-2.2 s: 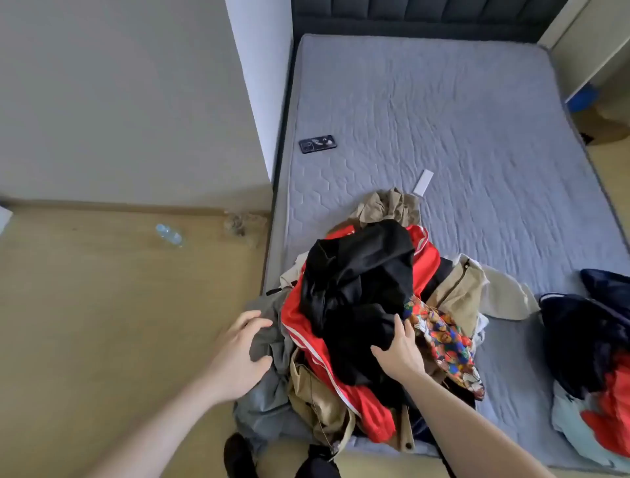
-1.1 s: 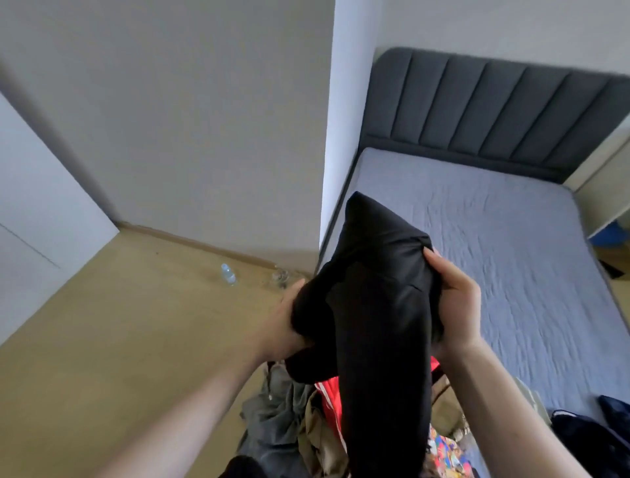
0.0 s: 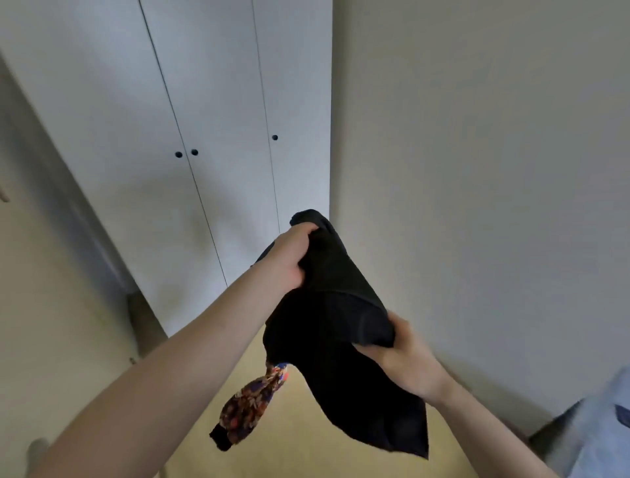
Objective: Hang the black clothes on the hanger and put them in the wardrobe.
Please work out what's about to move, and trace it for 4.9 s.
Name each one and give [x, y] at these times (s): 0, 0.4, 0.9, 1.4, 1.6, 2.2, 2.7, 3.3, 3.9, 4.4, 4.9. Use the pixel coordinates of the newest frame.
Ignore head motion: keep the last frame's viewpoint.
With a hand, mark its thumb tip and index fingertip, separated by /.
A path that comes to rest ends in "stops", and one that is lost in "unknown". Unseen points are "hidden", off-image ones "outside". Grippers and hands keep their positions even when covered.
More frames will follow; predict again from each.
black top with colorful patterned sleeve: [335, 340] [295, 285] [272, 202] [249, 174] [239, 176] [209, 186] [226, 202] [301, 213] [302, 209] [271, 209] [215, 197]
white left-hinged wardrobe door: [118, 158] [118, 158] [118, 158] [118, 158] [118, 158] [108, 143] [123, 155] [60, 192] [63, 217] stops
white right-hinged wardrobe door: [222, 138] [222, 138] [222, 138] [222, 138] [222, 138] [232, 104] [236, 101] [285, 113] [296, 118] stops
left hand: [320, 228]/[318, 234] [253, 220]/[250, 204] [206, 198]/[205, 194] [182, 159]/[178, 147] [179, 162]/[179, 152] [178, 166]/[182, 155] [181, 176]/[181, 166] [143, 205]/[120, 201] [216, 198]/[207, 191] [232, 202]/[233, 204] [190, 155]/[185, 168]
right hand: [352, 343]/[355, 314] [310, 236]/[303, 229] [265, 177]/[253, 170] [228, 147]/[222, 142] [221, 148]/[215, 141] [204, 160]/[190, 150] [226, 175]/[216, 162] [293, 176]/[292, 163] [282, 171]/[269, 163] [253, 155]/[249, 141] [238, 169]/[236, 169]

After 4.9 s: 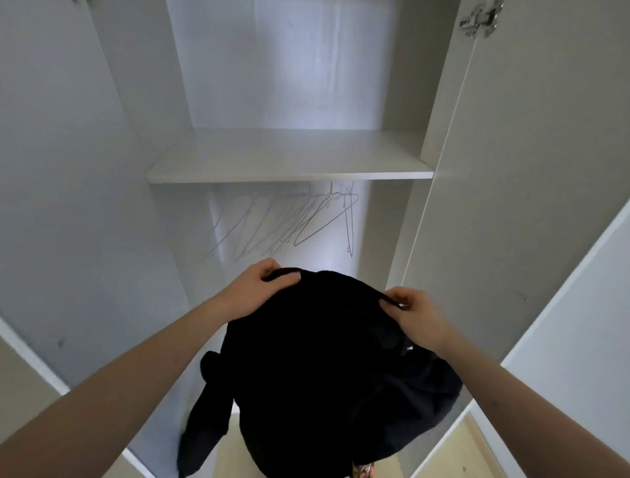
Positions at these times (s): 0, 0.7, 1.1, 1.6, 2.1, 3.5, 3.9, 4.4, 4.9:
black top with colorful patterned sleeve: [320, 370] [296, 291] [299, 267] [316, 259] [318, 261] [301, 317] [310, 371] outside outside
white wire hanger: [349, 222] [349, 222] [349, 222] [360, 220] [391, 205] [352, 363] [382, 350] [413, 416] outside
left hand: [299, 274]/[284, 283] [292, 234]/[297, 235] [299, 224]/[303, 225] [310, 217]/[314, 219] [315, 216]/[319, 216] [297, 196]/[313, 198] [275, 216]/[285, 220] outside outside
right hand: [380, 303]/[376, 306] [358, 250]/[359, 250] [349, 227]/[360, 227] [372, 220]/[363, 226] [392, 213]/[383, 216] [300, 419]/[333, 412] [365, 400]/[382, 409] [402, 458]/outside outside

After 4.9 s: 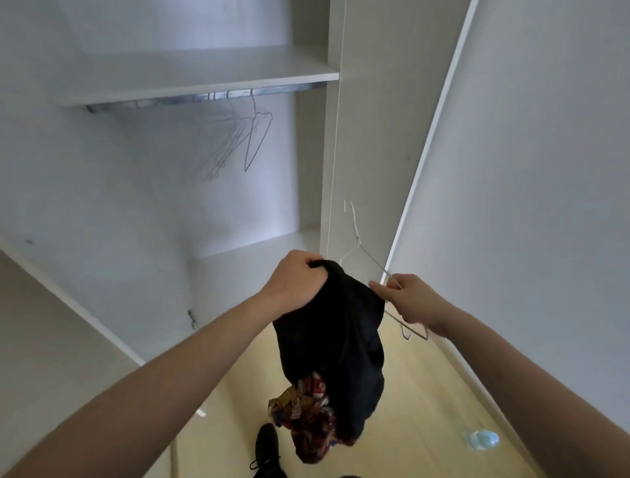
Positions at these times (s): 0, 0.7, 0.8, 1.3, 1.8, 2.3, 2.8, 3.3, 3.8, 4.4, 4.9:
black top with colorful patterned sleeve: [330, 355] [300, 310] [315, 315] [367, 324] [292, 318] [339, 310] [273, 292] [215, 263] [274, 254] [292, 266] [275, 235]
white wire hanger: [369, 268] [382, 217] [382, 206] [398, 190] [374, 207] [367, 191] [384, 166] [360, 175] [331, 185] [380, 190] [376, 123]
left hand: [317, 273]/[328, 285] [274, 233]/[254, 230] [266, 249]/[264, 238] [291, 240]/[298, 245] [315, 215]/[303, 215] [279, 222]/[284, 237] [268, 168]/[271, 184] [237, 156]/[238, 171] [299, 110]/[299, 136] [307, 141]/[310, 154] [292, 63]/[294, 81]
right hand: [368, 281]/[395, 296] [366, 255]/[386, 259] [368, 241]/[386, 247] [376, 233]/[409, 241] [389, 267]/[396, 256] [389, 236]/[405, 228] [479, 171]/[446, 199] [454, 178]/[446, 212] [401, 191]/[406, 225] [460, 234]/[434, 223] [367, 204]/[356, 220]

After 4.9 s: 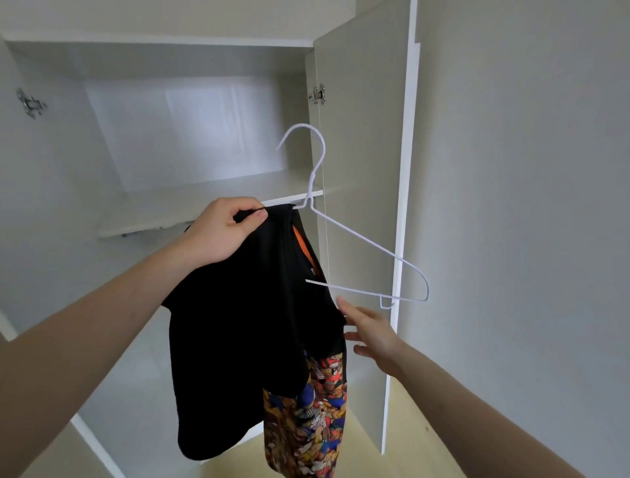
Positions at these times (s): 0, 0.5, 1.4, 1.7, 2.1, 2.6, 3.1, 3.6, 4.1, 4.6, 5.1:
black top with colorful patterned sleeve: [258, 335] [259, 351] [315, 353] [298, 351] [293, 339] [302, 320] [306, 300] [298, 278] [304, 273] [308, 277] [305, 278]
white wire hanger: [330, 241] [289, 245] [285, 250] [274, 249] [239, 226] [236, 213] [265, 204] [278, 192] hidden hidden hidden
left hand: [264, 211]/[267, 219] [234, 236]/[238, 242] [259, 265]/[264, 274] [261, 261]/[264, 266] [256, 256]/[257, 265] [250, 242]/[256, 229] [226, 203]/[225, 189] [236, 200]/[229, 199] stops
right hand: [336, 301]/[334, 314] [398, 308]/[390, 304] [332, 312]/[325, 304] [372, 310]/[368, 307] [327, 292]/[335, 312] [318, 284]/[308, 288] [309, 262]/[302, 263] [306, 240]/[302, 239] [307, 228]/[306, 226] [308, 231]/[310, 229] [309, 246]/[315, 242]

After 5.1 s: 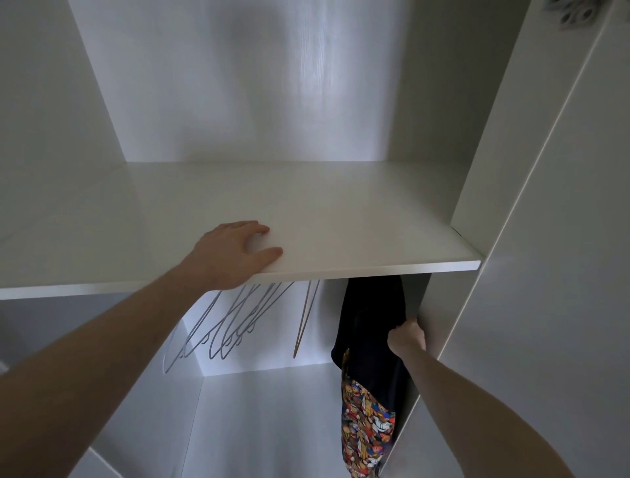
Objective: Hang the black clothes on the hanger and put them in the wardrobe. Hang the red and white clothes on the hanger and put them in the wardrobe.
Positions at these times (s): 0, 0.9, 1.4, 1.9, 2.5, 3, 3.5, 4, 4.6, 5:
black top with colorful patterned sleeve: [372, 365] outside stops
copper wire hanger: [305, 317] [306, 313] [295, 379] hidden hidden hidden hidden hidden hidden hidden
left hand: [278, 246]/[267, 225] [279, 248]/[268, 229] [281, 252]/[272, 238] outside unknown
right hand: [400, 335]/[410, 323] [311, 314]/[304, 317] [311, 405]/[300, 403] outside unknown

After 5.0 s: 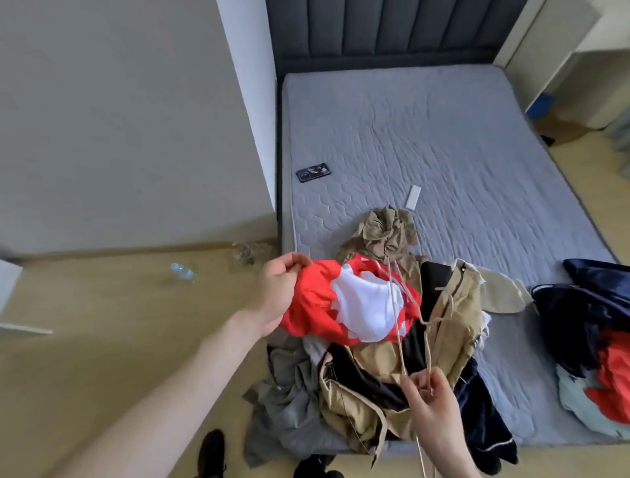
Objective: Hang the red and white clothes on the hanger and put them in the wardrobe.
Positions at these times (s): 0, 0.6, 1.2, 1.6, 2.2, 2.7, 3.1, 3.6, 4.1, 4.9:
red and white jacket: [349, 301] [87, 425] [6, 394] outside outside outside outside outside outside outside
copper wire hanger: [415, 340] [108, 385] outside outside outside outside outside outside outside outside
left hand: [299, 269]/[312, 269] outside outside outside unknown
right hand: [400, 381]/[420, 397] [60, 471]/[92, 427] outside outside outside outside outside outside outside outside

